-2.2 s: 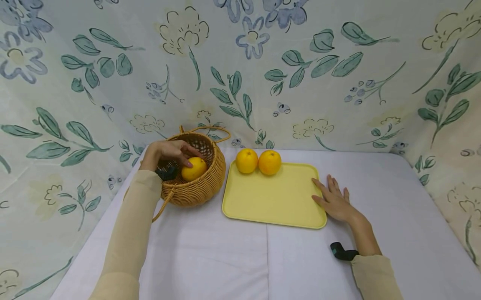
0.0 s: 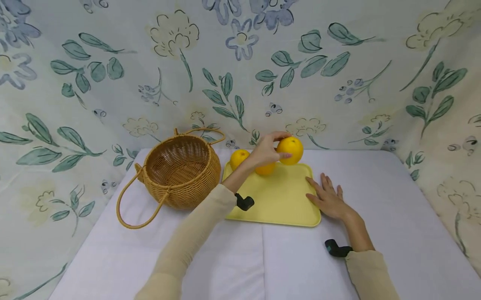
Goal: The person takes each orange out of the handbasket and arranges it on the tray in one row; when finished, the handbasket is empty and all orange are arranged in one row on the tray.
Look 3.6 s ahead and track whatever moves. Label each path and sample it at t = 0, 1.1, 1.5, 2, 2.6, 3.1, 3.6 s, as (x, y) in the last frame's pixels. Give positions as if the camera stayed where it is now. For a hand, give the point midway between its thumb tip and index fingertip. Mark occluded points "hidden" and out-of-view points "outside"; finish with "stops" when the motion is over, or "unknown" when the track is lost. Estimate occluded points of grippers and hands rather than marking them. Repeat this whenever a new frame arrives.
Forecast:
round orange: (290, 151) (290, 164) (287, 164) stops
left hand: (296, 145) (298, 160) (295, 158) stops

